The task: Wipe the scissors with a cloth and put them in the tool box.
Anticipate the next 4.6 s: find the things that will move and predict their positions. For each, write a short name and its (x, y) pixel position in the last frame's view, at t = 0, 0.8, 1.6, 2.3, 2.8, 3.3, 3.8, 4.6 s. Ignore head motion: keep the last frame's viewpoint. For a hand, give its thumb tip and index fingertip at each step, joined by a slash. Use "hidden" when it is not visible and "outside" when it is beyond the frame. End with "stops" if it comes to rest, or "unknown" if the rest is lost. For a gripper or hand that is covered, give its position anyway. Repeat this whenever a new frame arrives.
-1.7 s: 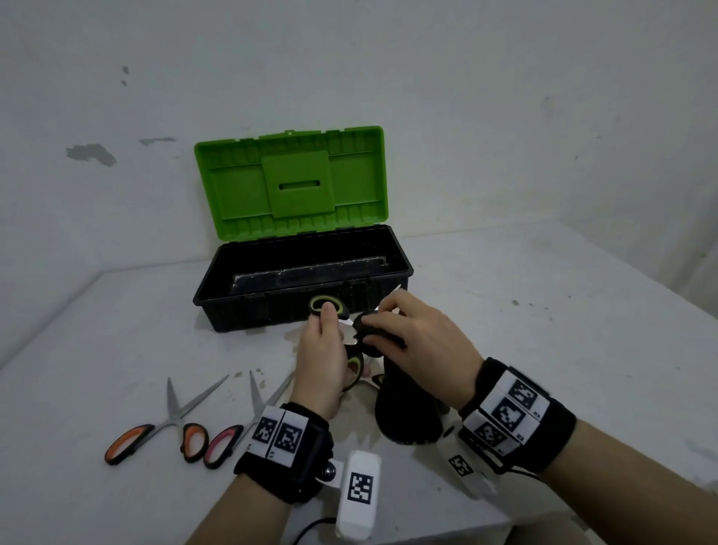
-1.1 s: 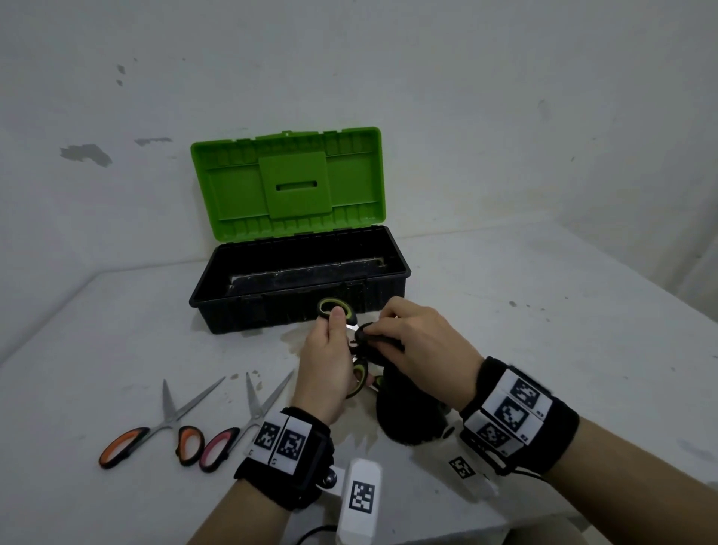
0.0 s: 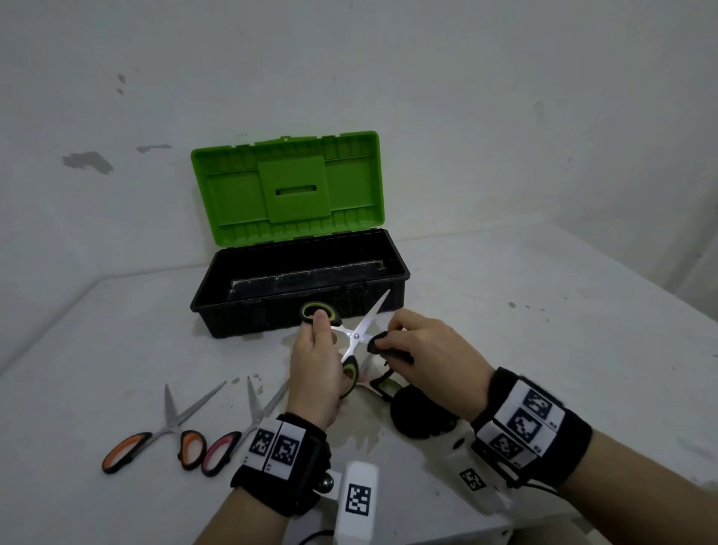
green-and-black handled scissors: (351, 336) (350, 322) (364, 314) (378, 297) (375, 288) (379, 273) (345, 251) hidden
dark grey cloth: (414, 399) (463, 351) (442, 354) stops
left hand: (318, 308)/(338, 332) (316, 301)/(335, 310) (330, 310)/(339, 315) (353, 319)/(356, 317) (380, 319)/(377, 320) (373, 302)/(369, 303) (216, 270)/(207, 279) (200, 297)/(203, 297)
right hand: (381, 355)/(372, 350) (442, 315)/(439, 311) (380, 343)/(385, 359) (407, 306)/(412, 324) (396, 292)/(408, 291) (376, 299)/(396, 313) (339, 259)/(367, 258) (362, 276)/(369, 272)

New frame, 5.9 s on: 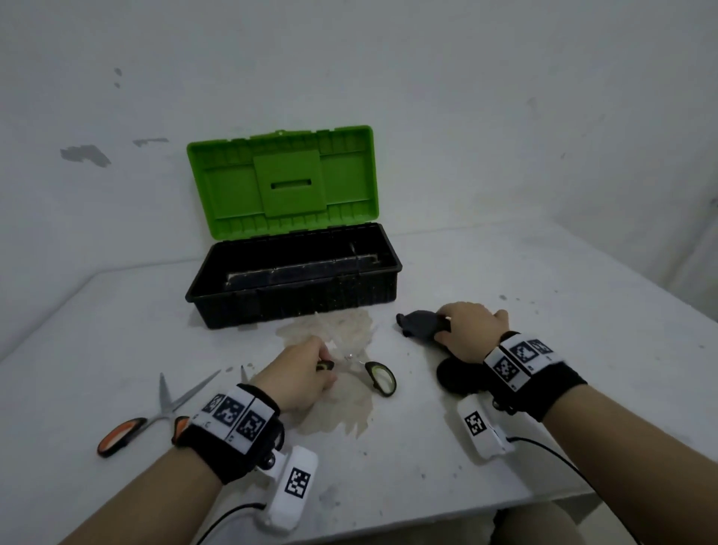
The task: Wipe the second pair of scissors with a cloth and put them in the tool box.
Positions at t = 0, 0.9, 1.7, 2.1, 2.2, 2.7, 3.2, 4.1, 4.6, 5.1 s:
green-and-black handled scissors: (351, 364) (355, 314) (354, 311) (362, 312) (365, 309) (372, 316) (377, 328) (377, 322) (373, 315) (375, 315)
dark grey cloth: (444, 347) (429, 328) (405, 321) (393, 325) (392, 327) (394, 337) (416, 318) (403, 331) (398, 335) (404, 332)
left hand: (335, 370)/(330, 362) (335, 327)/(344, 326) (334, 322)/(344, 322) (344, 319)/(353, 321) (348, 319)/(356, 322) (359, 333)/(366, 339) (354, 337)/(363, 343) (359, 323)/(365, 332) (351, 312)/(357, 321) (354, 312)/(356, 318)
right hand: (437, 331)/(438, 325) (437, 259)/(424, 284) (409, 284)/(410, 261) (390, 295)/(400, 280) (386, 297)/(407, 281) (379, 306)/(378, 308) (432, 258)/(426, 262) (391, 300)/(383, 301) stops

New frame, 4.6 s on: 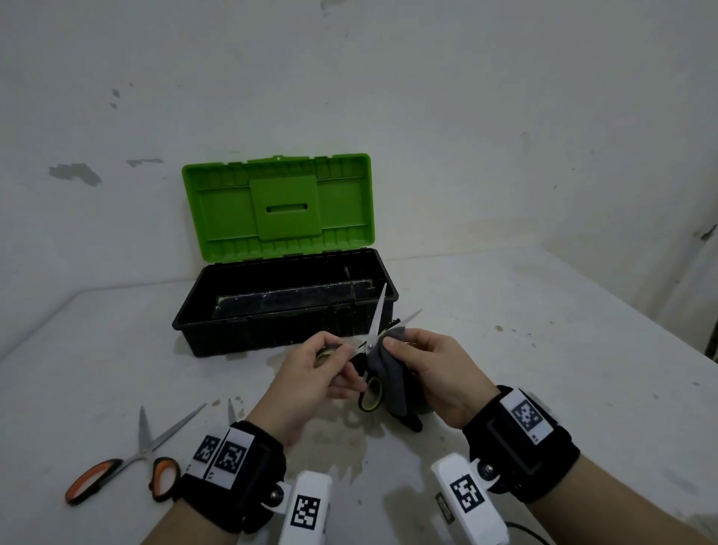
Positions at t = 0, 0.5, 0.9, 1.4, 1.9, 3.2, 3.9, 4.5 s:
green-and-black handled scissors: (369, 348) (372, 348) (378, 353) (371, 348) (373, 352) (371, 358) (343, 337) (326, 342)
dark grey cloth: (397, 376) (403, 373) (409, 373) (407, 375) (401, 376) (415, 365) (395, 372) (380, 382)
left hand: (348, 347)/(353, 356) (350, 347)/(353, 353) (354, 353)/(359, 362) (343, 346)/(348, 359) (354, 348)/(352, 363) (352, 353)/(355, 367) (305, 321)/(312, 319) (291, 316)/(309, 326)
right hand: (386, 341)/(380, 343) (387, 338)/(380, 338) (391, 330)/(389, 335) (397, 334)/(390, 334) (387, 331)/(385, 338) (413, 313)/(411, 317) (396, 334)/(394, 335) (377, 353)/(377, 353)

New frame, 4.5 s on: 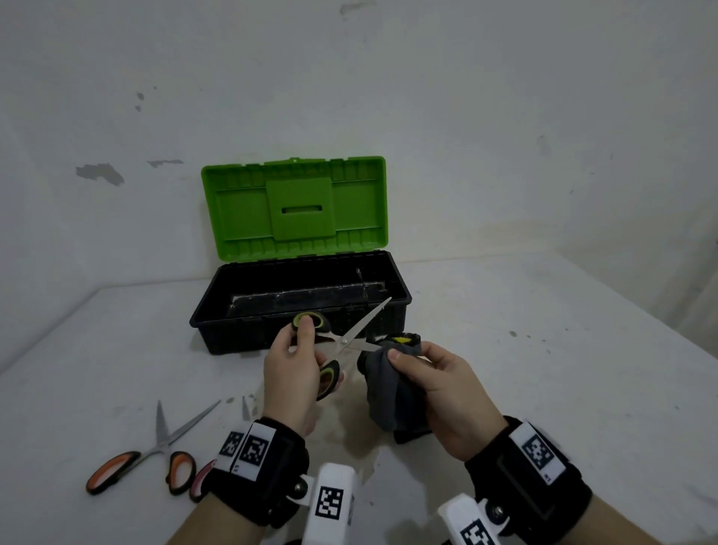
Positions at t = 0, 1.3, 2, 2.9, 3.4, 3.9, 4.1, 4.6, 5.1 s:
green-and-black handled scissors: (340, 343) (335, 347) (322, 351) (350, 364) (351, 361) (357, 363) (357, 358) (356, 348) (358, 351)
dark grey cloth: (394, 384) (418, 385) (421, 364) (393, 403) (391, 403) (404, 384) (417, 370) (402, 385) (397, 389)
left hand: (306, 316)/(324, 326) (296, 325)/(310, 333) (280, 322)/(297, 333) (317, 331)/(334, 345) (321, 329)/(331, 343) (330, 321)/(335, 337) (322, 318)/(329, 336) (318, 311)/(326, 325) (328, 309)/(332, 325)
right hand: (391, 355)/(391, 355) (405, 333)/(398, 333) (417, 308)/(409, 315) (368, 348)/(368, 354) (368, 356)/(366, 354) (402, 322)/(395, 328) (435, 297)/(422, 301) (388, 332)/(375, 335) (371, 336)/(370, 344)

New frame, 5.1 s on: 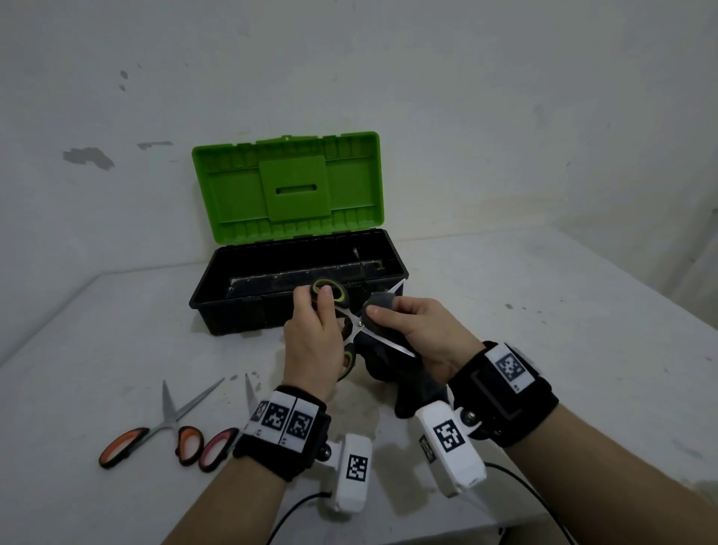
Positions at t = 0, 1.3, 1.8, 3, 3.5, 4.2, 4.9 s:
green-and-black handled scissors: (357, 325) (355, 312) (350, 321) (345, 325) (348, 322) (349, 327) (337, 334)
dark grey cloth: (396, 360) (398, 347) (419, 319) (401, 402) (394, 379) (395, 376) (440, 338)
left hand: (326, 285)/(330, 300) (330, 282)/(331, 295) (318, 285)/(322, 301) (321, 292)/(324, 306) (323, 290)/(326, 304) (321, 292)/(322, 307) (328, 325)/(335, 332)
right hand: (369, 310)/(368, 318) (364, 314)/(370, 317) (428, 249)/(416, 258) (353, 338)/(353, 338) (362, 321)/(357, 308) (369, 323)/(362, 322) (436, 275)/(429, 269)

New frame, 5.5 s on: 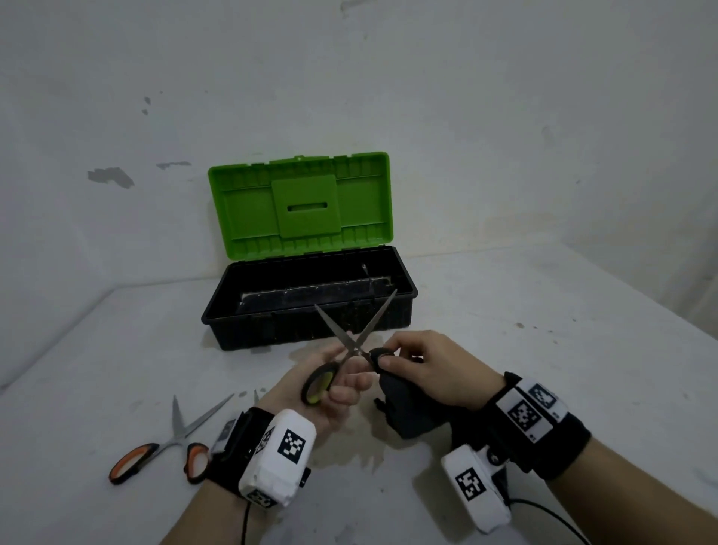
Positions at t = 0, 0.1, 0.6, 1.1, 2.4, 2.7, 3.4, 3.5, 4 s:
green-and-black handled scissors: (353, 349) (363, 340) (375, 348) (369, 356) (389, 343) (379, 342) (389, 343) (385, 342) (393, 341)
dark grey cloth: (413, 405) (419, 409) (427, 420) (458, 376) (426, 376) (431, 366) (431, 367) (440, 358) (419, 383)
left hand: (363, 337)/(374, 366) (329, 320)/(370, 358) (360, 359)/(370, 371) (344, 356)/(342, 363) (368, 347)/(362, 357) (357, 345)/(352, 354) (368, 345)/(362, 355) (363, 344)/(358, 354) (373, 340)/(367, 352)
right hand: (380, 358)/(384, 364) (388, 353)/(397, 366) (394, 369)/(420, 395) (451, 310)/(444, 311) (420, 305)/(412, 312) (427, 309)/(415, 318) (426, 301)/(420, 305) (442, 288)/(434, 294) (398, 326)/(392, 334)

